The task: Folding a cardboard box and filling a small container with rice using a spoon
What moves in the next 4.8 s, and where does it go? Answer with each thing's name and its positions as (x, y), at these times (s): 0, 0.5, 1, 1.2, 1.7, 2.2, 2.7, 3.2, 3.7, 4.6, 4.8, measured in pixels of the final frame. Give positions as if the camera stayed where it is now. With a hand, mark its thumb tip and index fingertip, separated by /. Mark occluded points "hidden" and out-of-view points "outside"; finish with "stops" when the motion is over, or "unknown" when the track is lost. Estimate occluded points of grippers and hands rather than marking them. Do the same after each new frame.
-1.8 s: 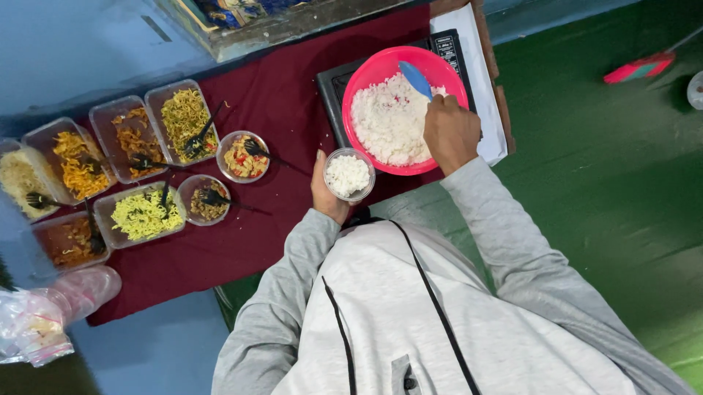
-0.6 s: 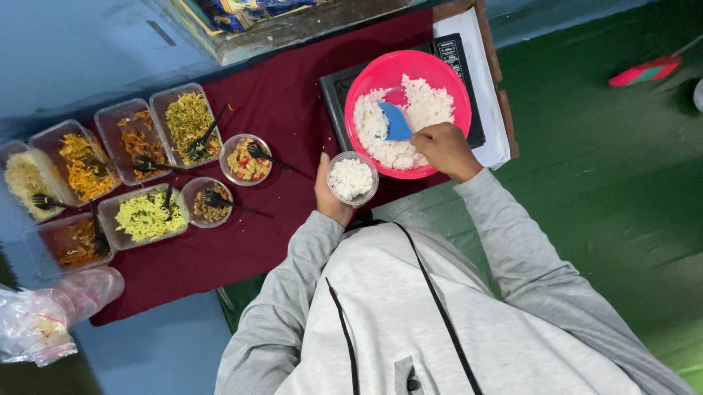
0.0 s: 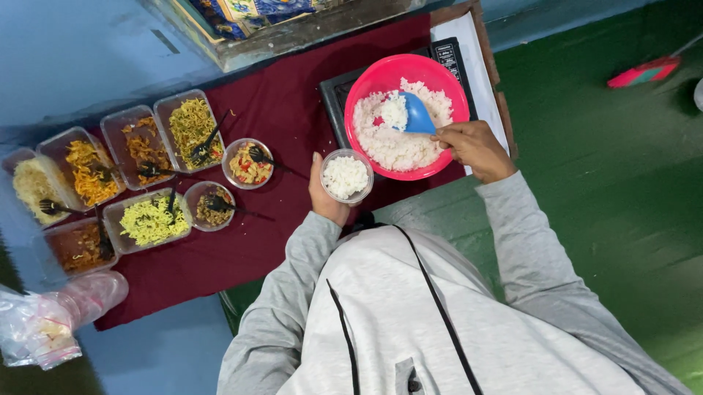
blue plastic rice spoon: (421, 121) (432, 122) (436, 124) (436, 126) (389, 161) (371, 167) (363, 176) (357, 176) (389, 139) (398, 122) (399, 127)
left hand: (314, 151)/(346, 160) (320, 142)/(354, 154) (322, 141)/(359, 151) (320, 141)/(356, 151) (319, 137)/(358, 147) (315, 145)/(348, 156) (308, 153)/(341, 162) (307, 155)/(335, 161) (301, 159)/(332, 161) (326, 154)/(356, 163) (327, 154)/(359, 162)
right hand: (437, 135)/(438, 142) (449, 137)/(448, 142) (454, 138)/(453, 144) (455, 143)/(451, 142) (408, 182)/(407, 173) (393, 193)/(392, 179) (391, 200)/(386, 186) (388, 199)/(384, 190) (415, 167)/(417, 161) (414, 135)/(419, 137) (415, 138)/(417, 139)

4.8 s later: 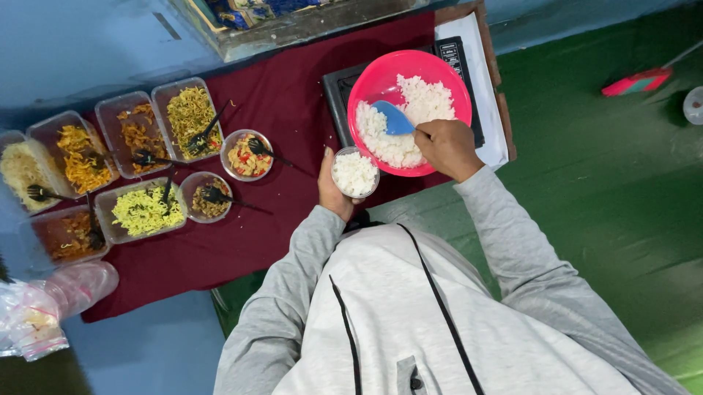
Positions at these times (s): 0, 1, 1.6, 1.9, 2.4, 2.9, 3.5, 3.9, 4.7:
small clear plastic cup of rice: (355, 173) (346, 171) (337, 173) (329, 173) (298, 195) (244, 218) (222, 233) (210, 242) (214, 231)
blue plastic rice spoon: (400, 123) (419, 121) (401, 143) (352, 175) (310, 189) (232, 234) (202, 246) (192, 275) (195, 265)
left hand: (328, 146)/(360, 156) (316, 146)/(348, 157) (301, 149)/(335, 156) (295, 151)/(323, 151) (259, 177)/(288, 171) (201, 199)/(232, 192) (184, 211)/(211, 209) (171, 219)/(207, 217) (170, 212)/(205, 204)
right hand: (416, 135)/(417, 136) (442, 133)/(441, 140) (431, 163)/(422, 153) (382, 196)/(375, 182) (350, 209)/(340, 200) (269, 254)/(263, 245) (224, 264)/(222, 244) (215, 282)/(204, 267) (220, 263)/(204, 257)

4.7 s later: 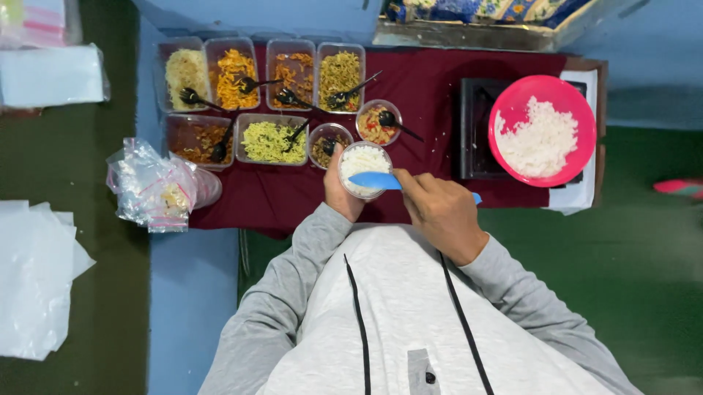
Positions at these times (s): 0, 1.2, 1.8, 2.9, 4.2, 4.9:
small clear plastic cup of rice: (365, 170) (353, 172) (361, 177) (352, 169) (348, 199) (382, 222)
blue plastic rice spoon: (384, 181) (374, 173) (366, 168) (361, 187) (365, 197) (410, 229)
left hand: (339, 141)/(366, 145) (335, 142)/(357, 150) (346, 146)/(361, 156) (336, 141)/(355, 150) (327, 174)/(347, 182) (359, 204)/(379, 205)
right hand: (406, 187)/(398, 176) (397, 185)/(386, 168) (391, 175)/(380, 161) (384, 194)/(375, 183) (387, 205)/(377, 194) (435, 229)/(421, 221)

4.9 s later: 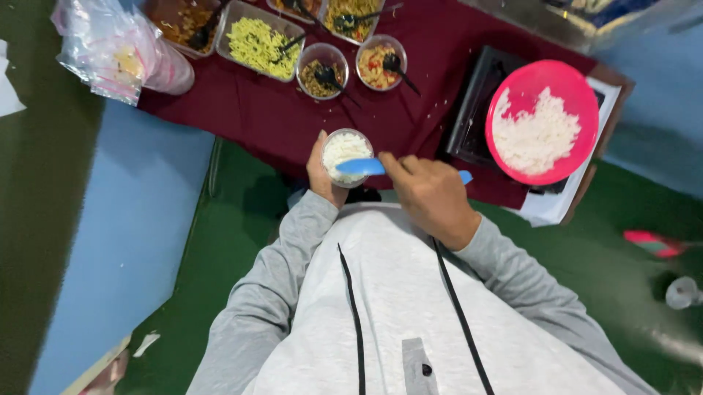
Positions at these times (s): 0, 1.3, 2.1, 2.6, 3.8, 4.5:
small clear plastic cup of rice: (347, 158) (309, 125) (297, 123) (299, 120) (323, 124) (321, 113)
blue plastic rice spoon: (369, 167) (303, 119) (293, 133) (303, 105) (321, 114) (358, 94)
left hand: (329, 130)/(349, 139) (293, 91)/(314, 102) (278, 89)/(301, 100) (282, 84)/(303, 98) (310, 90)/(328, 102) (306, 85)/(324, 83)
right hand: (394, 175)/(383, 162) (325, 127)/(317, 119) (318, 142)/(308, 131) (326, 116)/(318, 101) (342, 119)/(335, 109) (348, 115)/(352, 122)

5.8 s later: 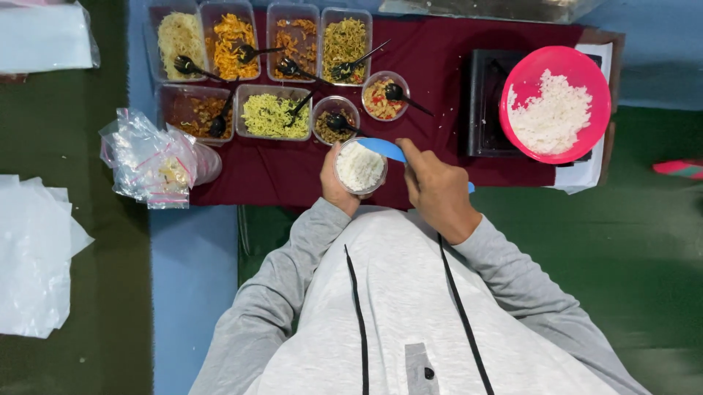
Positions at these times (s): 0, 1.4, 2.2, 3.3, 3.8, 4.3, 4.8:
blue plastic rice spoon: (390, 151) (378, 166) (378, 161) (397, 126) (396, 124) (384, 154) (371, 167)
right hand: (410, 164)/(399, 141) (402, 176)/(387, 158) (398, 162)/(389, 157) (393, 145)/(399, 127) (389, 142)/(396, 141) (401, 160)/(398, 151) (387, 167)/(393, 173)

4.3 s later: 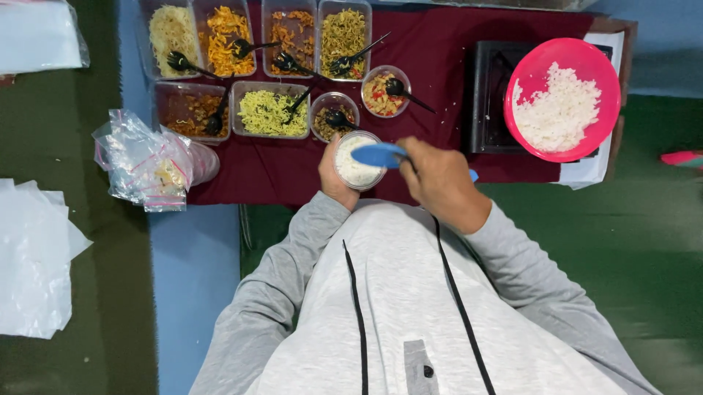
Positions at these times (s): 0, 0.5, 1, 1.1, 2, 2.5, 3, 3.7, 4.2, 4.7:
small clear plastic cup of rice: (359, 160) (361, 159) (363, 160) (364, 164) (372, 169) (365, 163) (364, 164) (362, 164) (361, 164) (367, 171)
blue plastic rice spoon: (383, 156) (370, 170) (374, 161) (381, 151) (390, 136) (375, 177) (378, 168) (373, 165) (392, 140) (390, 140)
left hand: (339, 135)/(359, 134) (342, 134)/(356, 136) (342, 137)/(356, 138) (342, 137)/(356, 138) (346, 134)/(375, 132) (343, 139)/(361, 141) (341, 139)/(358, 141) (341, 140)/(356, 142) (335, 139)/(358, 133) (343, 139)/(370, 139)
right hand: (401, 162)/(398, 153) (386, 170)/(392, 176) (389, 162)/(395, 169) (396, 156)/(398, 160) (396, 150)/(393, 138) (391, 176)/(393, 181) (392, 170)/(399, 169) (388, 166)/(391, 166) (384, 158)/(390, 144) (392, 155)/(392, 138)

